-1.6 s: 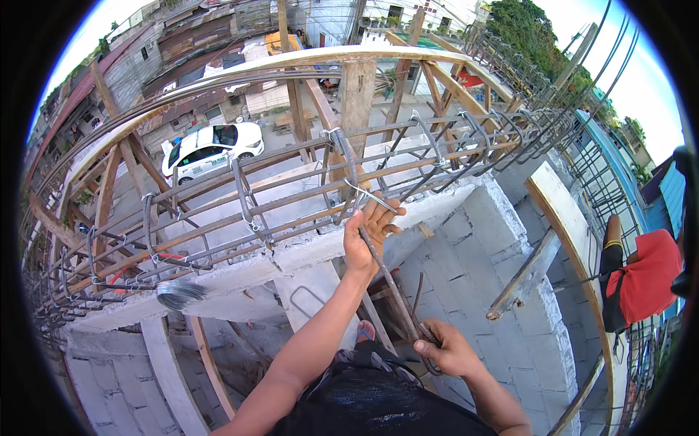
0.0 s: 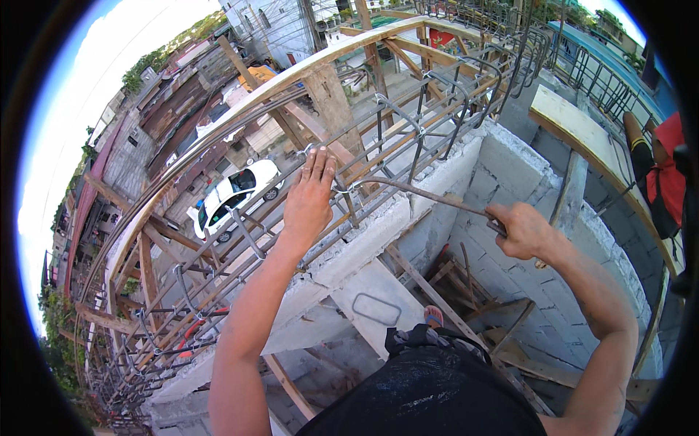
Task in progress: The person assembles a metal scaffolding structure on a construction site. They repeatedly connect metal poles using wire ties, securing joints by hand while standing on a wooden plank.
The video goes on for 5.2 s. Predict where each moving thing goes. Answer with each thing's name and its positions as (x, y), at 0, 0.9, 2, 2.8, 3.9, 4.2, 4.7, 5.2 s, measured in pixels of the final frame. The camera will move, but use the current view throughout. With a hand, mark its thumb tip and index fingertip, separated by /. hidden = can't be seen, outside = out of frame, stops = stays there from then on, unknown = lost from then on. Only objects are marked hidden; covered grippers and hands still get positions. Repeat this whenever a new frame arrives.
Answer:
hooked rebar twisting tool: (428, 196) (361, 65) hidden (389, 225) (430, 153) (410, 110) (273, 206) (495, 185)
silver tie wire: (345, 191) (319, 171) (319, 200) (342, 200) (372, 190) (367, 199) (346, 216) (345, 195)
left hand: (318, 193)/(329, 160) (340, 227)/(334, 179) (230, 271)/(238, 239) (401, 225)/(393, 235) (279, 226)/(269, 227) (279, 227)/(274, 234) (275, 233)/(270, 232) (336, 213)/(302, 215)
right hand: (502, 236)/(491, 216) (371, 39)/outside (228, 374)/(235, 361) (403, 281)/(404, 276) (489, 123)/(492, 125) (441, 26)/(457, 12) (148, 203)/(122, 172) (519, 118)/(535, 104)

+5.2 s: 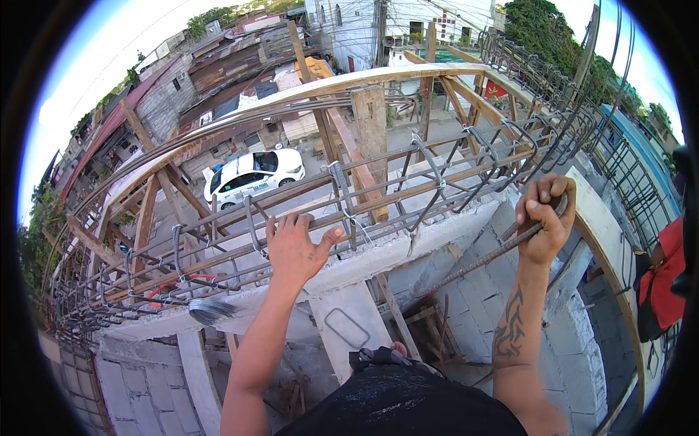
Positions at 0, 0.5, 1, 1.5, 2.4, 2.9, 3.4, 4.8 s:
hooked rebar twisting tool: (489, 257) (439, 311) (442, 316) (433, 334) (416, 364) (388, 333) (333, 294) (309, 346)
left hand: (339, 233)/(308, 222) (367, 237)/(324, 220) (371, 220)/(337, 214) (224, 312)/(224, 315) (194, 304)/(198, 311) (187, 295)/(189, 298) (214, 318)/(207, 315) (334, 388)/(328, 382)
right hand: (533, 203)/(553, 194) (457, 308)/(462, 302) (436, 331)/(448, 326) (460, 361)/(471, 359) (422, 377)/(421, 375) (412, 382)/(406, 371) (354, 360)/(355, 349) (339, 381)/(342, 377)

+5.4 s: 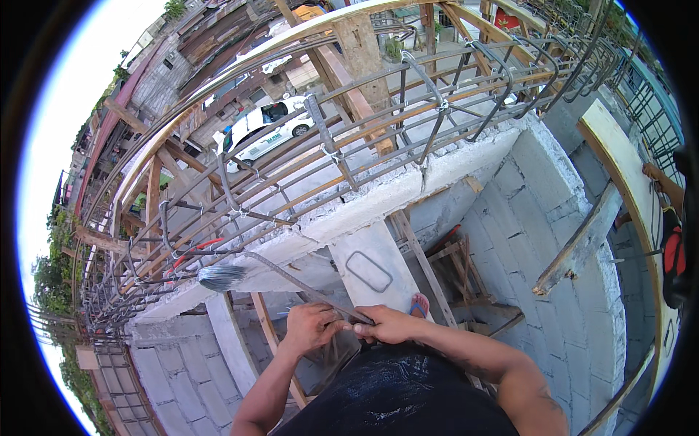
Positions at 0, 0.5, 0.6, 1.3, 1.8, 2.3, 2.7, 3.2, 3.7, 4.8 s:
hooked rebar twisting tool: (306, 288) (307, 253) (326, 241) (411, 192) (430, 250) (412, 245) (436, 249) (463, 186) (473, 178) (429, 250)
silver tie wire: (341, 322) (347, 315) (352, 307) (371, 265) (324, 173) (316, 175) (313, 182) (323, 171) (321, 171) (335, 181)
left hand: (346, 325)/(338, 318) (339, 308)/(348, 305) (339, 301)/(344, 299) (347, 285)/(356, 295) (329, 181)/(320, 183) (313, 181)/(305, 188) (312, 183)/(307, 194) (319, 176)/(316, 182) (315, 162)/(317, 175) (326, 176)/(319, 181)
right hand: (352, 330)/(353, 327) (348, 326)/(346, 325) (360, 325)/(354, 326) (409, 278)/(409, 270) (438, 309)/(440, 301) (429, 296)/(431, 285) (425, 280)/(427, 286) (462, 192)/(459, 206) (459, 184)/(464, 196) (443, 311)/(450, 294)

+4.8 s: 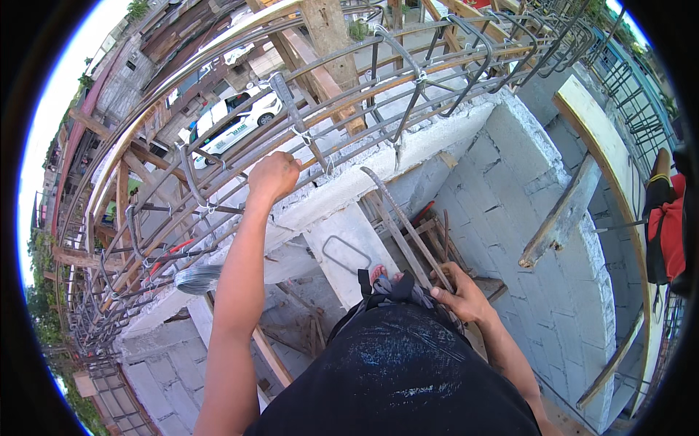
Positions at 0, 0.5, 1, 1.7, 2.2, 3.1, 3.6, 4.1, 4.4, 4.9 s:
hooked rebar twisting tool: (411, 229) (385, 220) (398, 224) (406, 206) (398, 227) (370, 225) (380, 210) (367, 228) (363, 231) (377, 219)
silver tie wire: (306, 165) (310, 165) (306, 174) (328, 166) (328, 165) (321, 167) (321, 169) (308, 179) (307, 182) (318, 174)
left hand: (296, 160)/(289, 166) (298, 174)/(293, 180) (296, 171)/(300, 184) (352, 181)/(363, 194) (351, 171)/(362, 170) (359, 238)/(372, 224) (440, 288)/(441, 270) (432, 295)/(438, 281) (429, 297)/(433, 288) (443, 284)/(442, 271)
right hand: (432, 291)/(437, 273) (413, 274)/(411, 269) (417, 272)/(418, 266) (444, 270)/(450, 248) (435, 280)/(430, 274) (398, 292)/(405, 281) (407, 262)/(415, 250) (491, 90)/(473, 103) (505, 67)/(473, 86) (495, 40)/(484, 56)

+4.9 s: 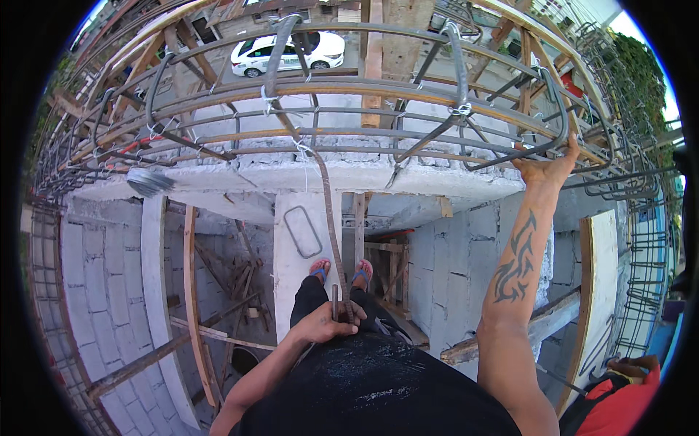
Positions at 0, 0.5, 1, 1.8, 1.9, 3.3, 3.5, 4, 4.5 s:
hooked rebar twisting tool: (331, 229) (345, 232) (324, 223) (329, 246) (326, 239) (249, 232) (236, 221) (268, 236) (252, 222)
silver tie wire: (301, 149) (315, 137) (311, 143) (296, 150) (297, 150) (294, 146) (294, 146) (294, 148) (276, 147)
left hand: (355, 331)/(362, 317) (360, 313)/(354, 297) (335, 284)/(338, 296) (349, 319)/(346, 321) (348, 317)/(340, 320) (241, 297)/(235, 310) (215, 277)/(206, 300) (258, 272)/(281, 297) (263, 280)/(245, 275)
right hand: (572, 132)/(547, 138) (574, 130)/(554, 128) (574, 131)/(553, 125) (574, 133)/(556, 130) (573, 134)/(555, 131) (565, 133)/(547, 146) (565, 133)/(543, 147) (565, 133)/(547, 145) (562, 137)/(540, 135)

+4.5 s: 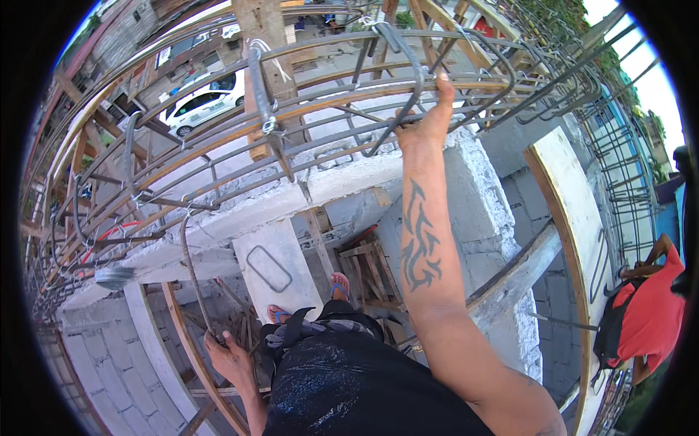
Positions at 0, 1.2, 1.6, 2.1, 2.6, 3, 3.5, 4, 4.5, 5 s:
hooked rebar twisting tool: (196, 283) (187, 281) (221, 288) (251, 284) (239, 276) (235, 262) (278, 232) (262, 242) (280, 230) (218, 304)
silver tie wire: (190, 211) (182, 208) (196, 208) (197, 209) (213, 200) (220, 196) (223, 187) (220, 187) (214, 189) (168, 235)
left hand: (223, 331)/(208, 331) (223, 349)/(218, 333) (262, 364)/(258, 346) (298, 363)/(292, 336) (257, 330)/(254, 331) (250, 309)/(247, 326) (322, 274)/(327, 290) (281, 290)/(281, 302) (343, 272)/(340, 281) (262, 358)/(263, 359)
right hand: (443, 78)/(428, 87) (421, 76)/(405, 109) (443, 77)/(427, 87) (451, 70)/(439, 83) (455, 72)/(443, 80) (450, 68)/(439, 82) (454, 69)/(441, 76) (452, 70)/(440, 76) (454, 67)/(441, 76) (453, 70)/(440, 84)

